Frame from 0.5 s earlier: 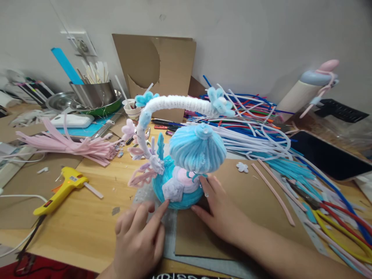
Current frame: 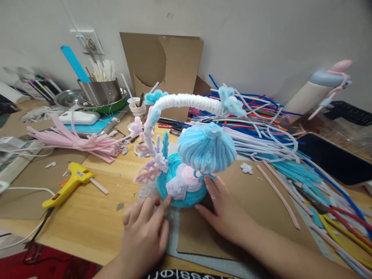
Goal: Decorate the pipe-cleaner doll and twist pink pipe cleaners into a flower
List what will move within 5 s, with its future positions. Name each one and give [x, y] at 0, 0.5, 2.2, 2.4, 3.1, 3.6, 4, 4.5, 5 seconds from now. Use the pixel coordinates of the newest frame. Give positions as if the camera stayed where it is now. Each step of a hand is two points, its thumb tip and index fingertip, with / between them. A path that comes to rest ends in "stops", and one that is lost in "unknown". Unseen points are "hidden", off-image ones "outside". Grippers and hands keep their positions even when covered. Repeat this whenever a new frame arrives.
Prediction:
short light-blue pipe-cleaner piece: [316, 218] [316, 218] hidden hidden [307, 209] [294, 184] hidden hidden hidden
left hand: [164, 213]/[171, 198] [163, 211]/[172, 196] [171, 209]/[183, 191] stops
right hand: [200, 202]/[202, 172] [199, 200]/[201, 174] [313, 215]/[320, 222] [308, 209]/[310, 218] [312, 214]/[304, 206] [295, 182]/[292, 182] [204, 179]/[207, 180] [184, 176]/[182, 175] [183, 173]/[176, 174]

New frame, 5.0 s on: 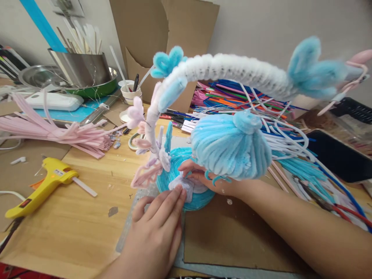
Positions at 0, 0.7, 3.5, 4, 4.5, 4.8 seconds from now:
right hand: [190, 173]/[181, 174] [192, 175]/[179, 172] [197, 176]/[191, 173] [191, 178]/[189, 180] unknown

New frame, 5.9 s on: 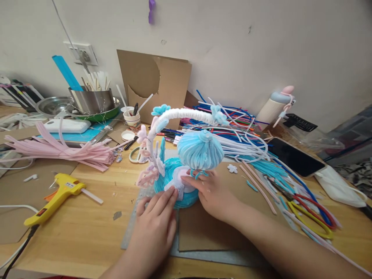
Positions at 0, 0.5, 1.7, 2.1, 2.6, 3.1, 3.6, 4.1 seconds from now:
left hand: [171, 210]/[181, 192] [172, 211]/[181, 192] [173, 210]/[181, 192] [173, 210]/[181, 192] [172, 210]/[181, 192] [172, 210]/[182, 192] [170, 211]/[180, 193] [210, 236]/[210, 217]
right hand: [202, 189]/[182, 180] [200, 189]/[179, 181] [191, 180]/[188, 180] [191, 189]/[182, 182] [194, 191]/[182, 182] [193, 193]/[181, 181] [198, 192]/[190, 175] [242, 231]/[224, 212]

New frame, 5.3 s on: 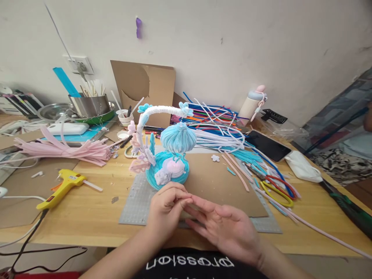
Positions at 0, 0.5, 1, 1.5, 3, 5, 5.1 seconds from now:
left hand: [188, 196]/[190, 201] [182, 191]/[181, 199] [178, 189]/[178, 197] [186, 199]/[187, 201] [178, 192]/[178, 197] [145, 184]/[141, 178] [145, 184]/[142, 173]
right hand: [215, 210]/[188, 196] [209, 211]/[189, 198] [211, 206]/[190, 200] [216, 201]/[193, 191] [215, 204]/[195, 186] [185, 151]/[179, 146] [189, 151]/[183, 146]

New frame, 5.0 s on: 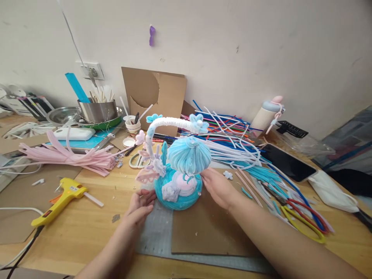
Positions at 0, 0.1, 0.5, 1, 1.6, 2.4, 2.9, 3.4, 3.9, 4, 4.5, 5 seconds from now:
blue and white pipe-cleaner ornament with arched stem: [180, 163] [180, 163] [186, 158] [186, 163] [190, 167] [192, 162] [192, 166] [189, 161] [191, 163] [191, 162] [191, 164] [190, 166]
left hand: [151, 202]/[146, 194] [151, 202]/[148, 188] [158, 189]/[161, 174] [173, 183]/[174, 175] [175, 182]/[176, 178] [176, 182]/[174, 179] [165, 174]/[170, 170] [162, 179]/[169, 176] [168, 178]/[169, 171] [168, 179]/[169, 171] [169, 180]/[170, 176] [154, 180]/[165, 159]
right hand: [198, 167]/[190, 161] [202, 169]/[194, 161] [204, 190]/[199, 176] [194, 199]/[191, 180] [192, 203]/[187, 191] [192, 203]/[190, 186] [192, 203]/[190, 189] [178, 188]/[176, 179] [177, 183]/[177, 174] [177, 183]/[177, 174] [178, 182]/[177, 174] [195, 183]/[190, 176]

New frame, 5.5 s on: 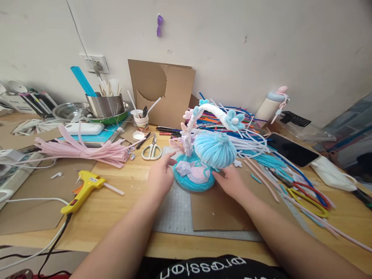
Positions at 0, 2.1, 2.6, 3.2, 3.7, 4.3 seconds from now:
blue and white pipe-cleaner ornament with arched stem: [205, 150] [204, 151] [201, 149] [194, 146] stops
left hand: [168, 169]/[177, 154] [189, 165]/[190, 158] [179, 167]/[174, 155] [173, 161]/[170, 151] stops

